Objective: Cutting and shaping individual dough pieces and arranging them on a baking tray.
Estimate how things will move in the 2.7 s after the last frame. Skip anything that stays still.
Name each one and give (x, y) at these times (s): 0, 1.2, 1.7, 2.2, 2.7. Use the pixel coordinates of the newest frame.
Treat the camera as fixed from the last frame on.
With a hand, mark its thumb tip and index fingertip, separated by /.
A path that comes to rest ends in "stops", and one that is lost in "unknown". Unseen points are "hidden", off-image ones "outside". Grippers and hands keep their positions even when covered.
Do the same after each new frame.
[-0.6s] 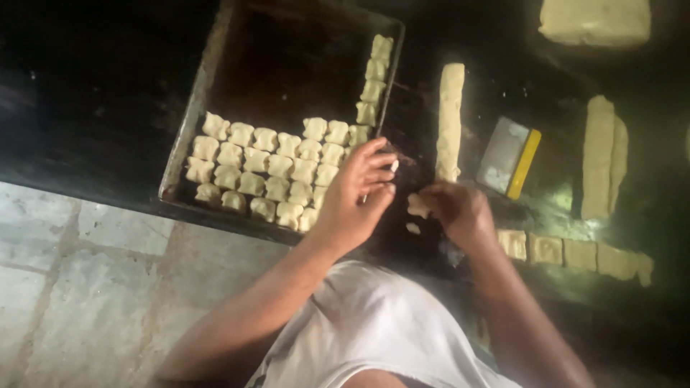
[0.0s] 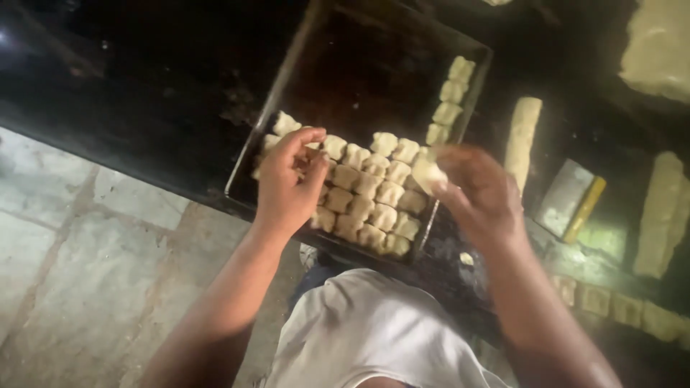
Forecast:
pinched dough piece: (428, 172) (371, 135) (382, 132) stops
flat square dough piece: (564, 289) (564, 289) (564, 289) (467, 238) (418, 182)
left hand: (321, 157)/(320, 133) (366, 132)/(376, 127) (413, 144)/(424, 106) (479, 245)/(477, 242) (422, 190)/(420, 178)
right hand: (428, 186)/(437, 154) (564, 260)/(561, 249) (584, 283)/(592, 264) (515, 258)/(507, 244) (459, 194)/(469, 175)

